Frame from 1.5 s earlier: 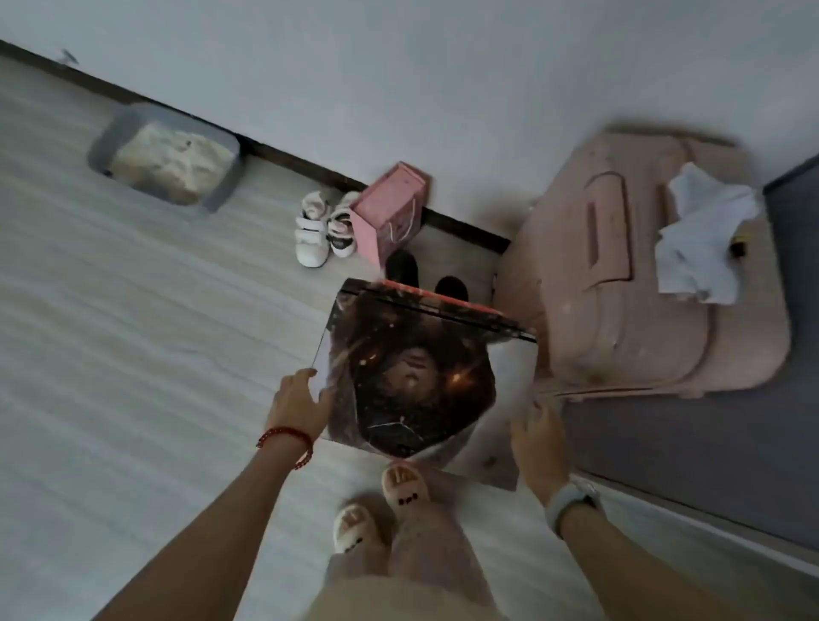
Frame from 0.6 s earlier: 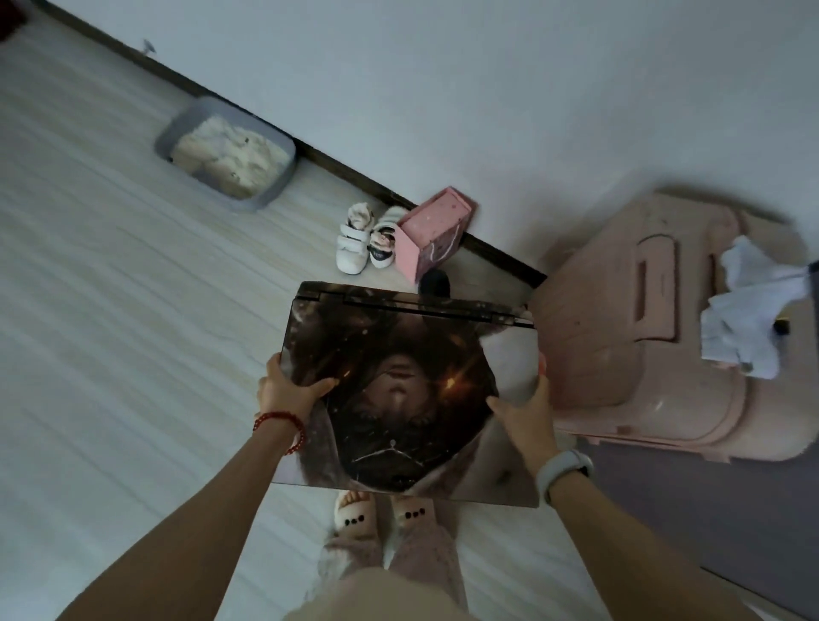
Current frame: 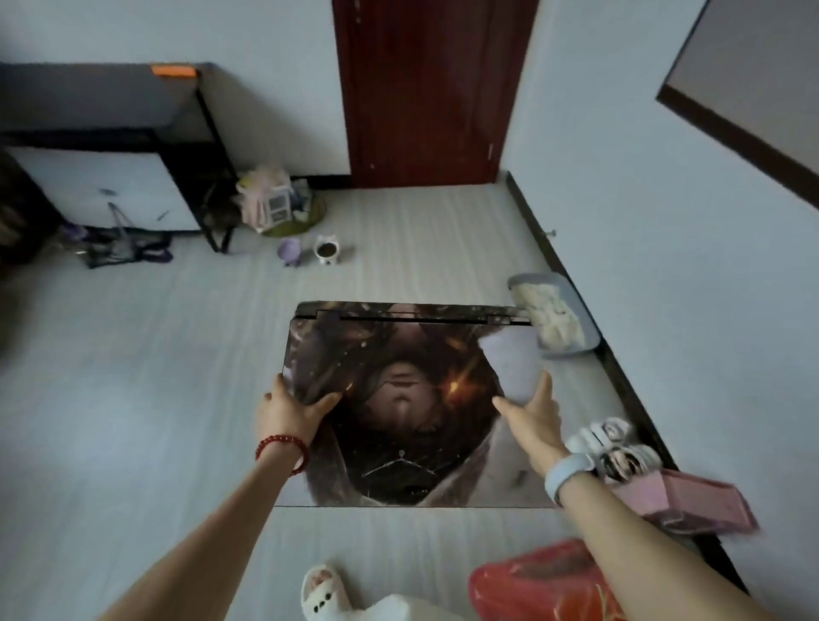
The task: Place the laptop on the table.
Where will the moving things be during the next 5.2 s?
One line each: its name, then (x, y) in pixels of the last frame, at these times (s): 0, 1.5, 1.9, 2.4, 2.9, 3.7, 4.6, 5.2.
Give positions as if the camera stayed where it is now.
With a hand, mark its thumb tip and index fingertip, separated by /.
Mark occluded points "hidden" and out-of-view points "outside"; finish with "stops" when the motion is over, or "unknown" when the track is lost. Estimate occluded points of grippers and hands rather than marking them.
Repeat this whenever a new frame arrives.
laptop with printed lid: (412, 403) outside outside outside (8, 95) (49, 111) stops
left hand: (342, 394)/(297, 383) outside outside outside outside outside outside outside
right hand: (493, 397)/(538, 368) outside/(3, 116) outside outside/(15, 51) (17, 70)/(46, 67) (54, 82)/(76, 79) (53, 82)/(78, 77) outside

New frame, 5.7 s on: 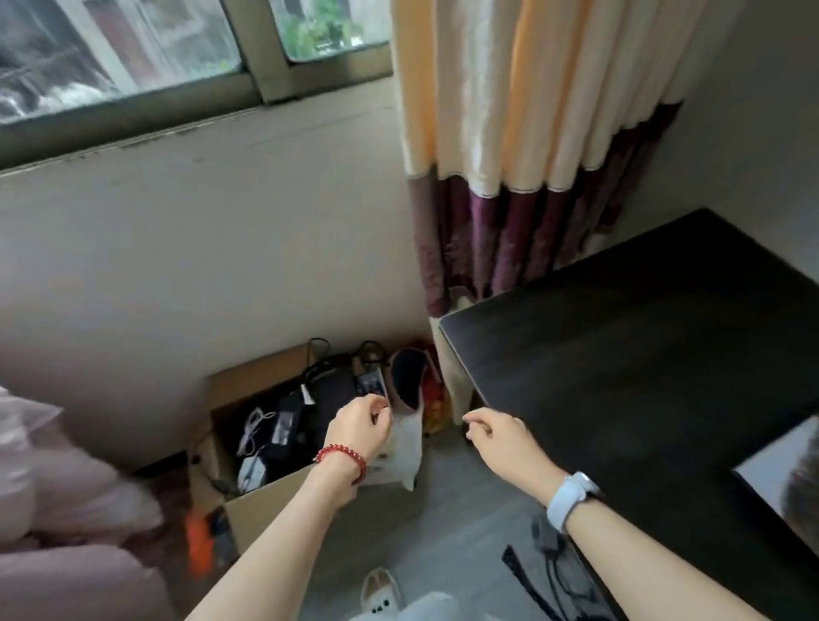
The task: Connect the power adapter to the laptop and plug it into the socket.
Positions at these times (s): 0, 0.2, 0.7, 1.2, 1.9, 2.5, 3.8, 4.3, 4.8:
black power adapter with cable: (285, 425) (285, 425) (285, 425) (281, 426) (197, 403) (95, 308) outside (743, 599) (718, 571)
left hand: (384, 408)/(387, 402) (272, 434)/(277, 427) (297, 410)/(269, 400) (299, 384)/(299, 392) (216, 326)/(217, 327) (95, 126)/(98, 144) outside outside outside
right hand: (473, 423)/(459, 417) (365, 430)/(358, 425) (310, 393)/(309, 383) (321, 372)/(313, 343) (254, 322)/(251, 316) (295, 136)/(315, 171) unknown

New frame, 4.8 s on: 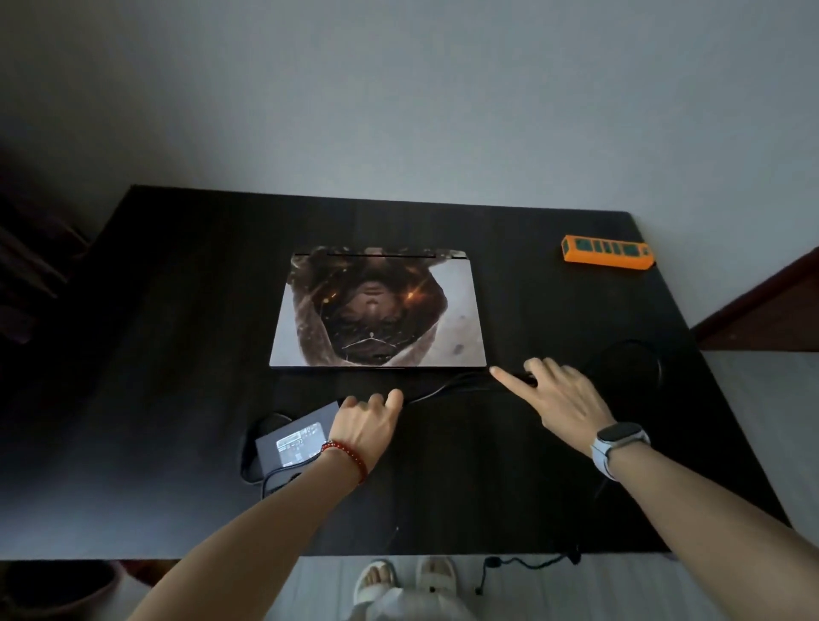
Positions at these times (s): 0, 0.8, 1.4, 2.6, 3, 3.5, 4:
black power adapter with cable: (301, 442) (317, 439) (321, 444) (329, 444) (345, 468) (354, 448) (363, 426)
left hand: (384, 411)/(386, 393) (403, 417)/(398, 407) (320, 497)/(289, 451) (545, 493)/(563, 477) (522, 348)/(525, 352) (606, 315)/(615, 296) (487, 214)/(489, 211)
right hand: (561, 402)/(502, 365) (534, 401)/(499, 376) (478, 428)/(466, 398) (575, 492)/(570, 492) (593, 458)/(589, 459) (645, 340)/(642, 326) (682, 284)/(686, 320)

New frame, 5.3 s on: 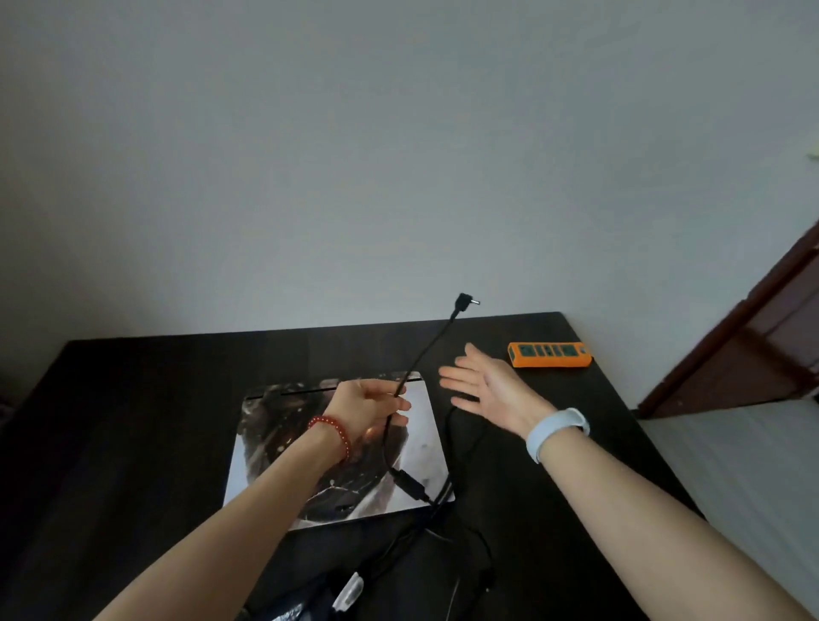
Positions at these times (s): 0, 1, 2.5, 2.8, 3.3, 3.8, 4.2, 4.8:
black power adapter with cable: (301, 604) hidden hidden hidden hidden hidden hidden (281, 608)
left hand: (400, 408)/(404, 399) (348, 401)/(343, 383) (365, 376)/(360, 383) (364, 378)/(358, 385) (354, 383)/(352, 386) (348, 384)/(346, 379) (349, 383)/(347, 379) (288, 484)/(288, 475)
right hand: (462, 347)/(450, 360) (422, 348)/(416, 343) (393, 366)/(389, 356) (380, 369)/(372, 361) (372, 371)/(361, 367) (381, 376)/(363, 373) (379, 378)/(362, 373) (377, 475)/(359, 458)

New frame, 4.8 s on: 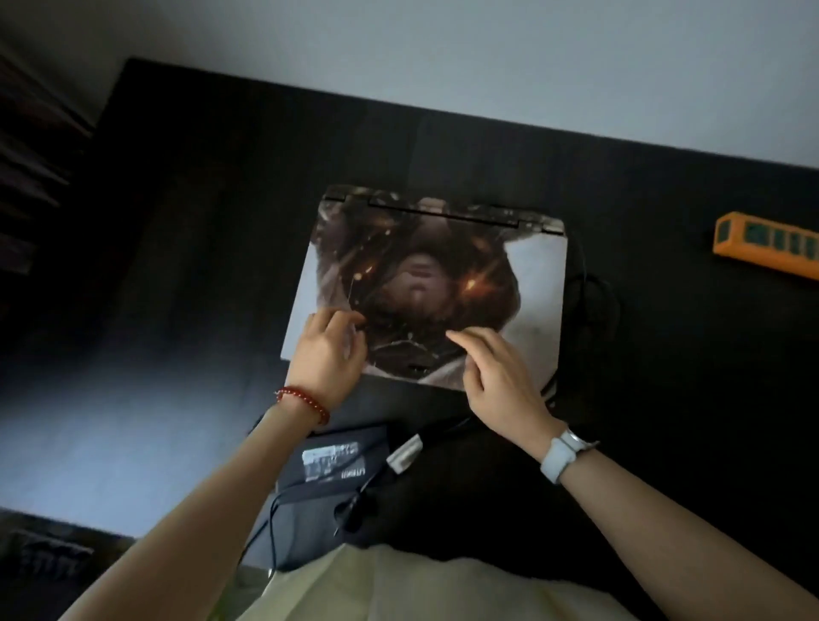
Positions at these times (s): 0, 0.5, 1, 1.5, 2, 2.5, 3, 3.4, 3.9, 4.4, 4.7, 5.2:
black power adapter with cable: (333, 464) (330, 475) (375, 463) (754, 207) (681, 140) (616, 170) (621, 171) (648, 159) (673, 174) (641, 183) (639, 178) (607, 171)
left hand: (357, 336)/(359, 324) (318, 519)/(315, 427) (339, 493)/(365, 398) (615, 211)/(663, 117) (593, 184)/(611, 131) (564, 199)/(590, 154) (568, 200)/(581, 165) (698, 204)/(698, 170) (766, 263)/(757, 241) (768, 320)/(796, 280) (756, 316)/(774, 286) (704, 295)/(720, 246)
right hand: (467, 363)/(450, 333) (380, 496)/(337, 430) (430, 488)/(387, 421) (708, 289)/(763, 194) (660, 197)/(681, 137) (612, 214)/(619, 162) (671, 176)/(669, 138) outside outside outside outside outside

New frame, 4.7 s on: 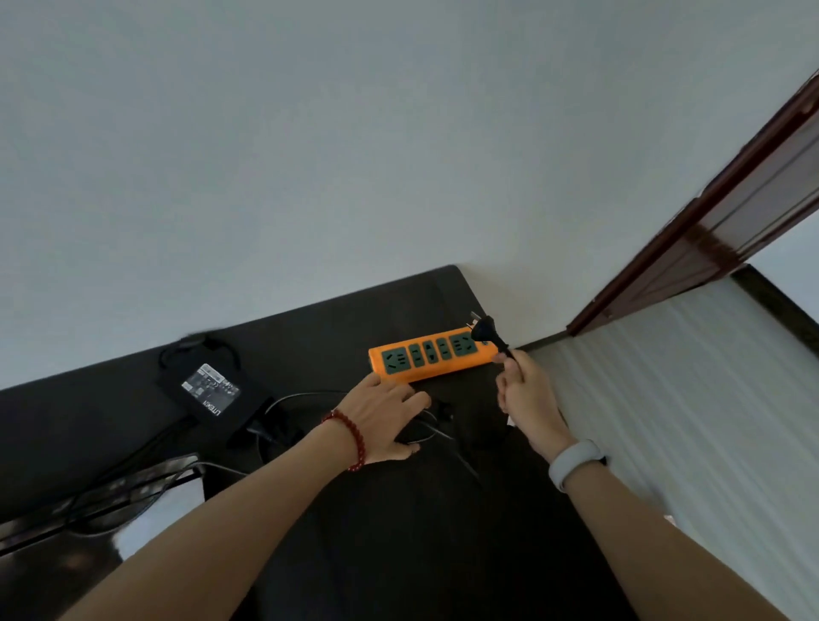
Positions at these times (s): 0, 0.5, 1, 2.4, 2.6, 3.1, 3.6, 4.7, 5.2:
black power adapter with cable: (212, 389) (180, 397) (183, 395) (169, 398) (169, 399) (165, 401) (167, 399) (172, 398) (175, 395)
left hand: (423, 440)/(428, 397) (377, 440)/(373, 378) (391, 448)/(380, 372) (285, 350)/(281, 298) (283, 349)/(271, 296) (285, 358)/(270, 299) (298, 365)/(270, 303) (166, 490)/(157, 456) (175, 452)/(176, 448)
right hand: (507, 358)/(490, 362) (440, 332)/(436, 333) (441, 340)/(429, 325) (406, 325)/(406, 331) (398, 329)/(406, 334) (389, 353)/(394, 346) (391, 357)/(391, 347) (282, 465)/(278, 465) (281, 449)/(291, 453)

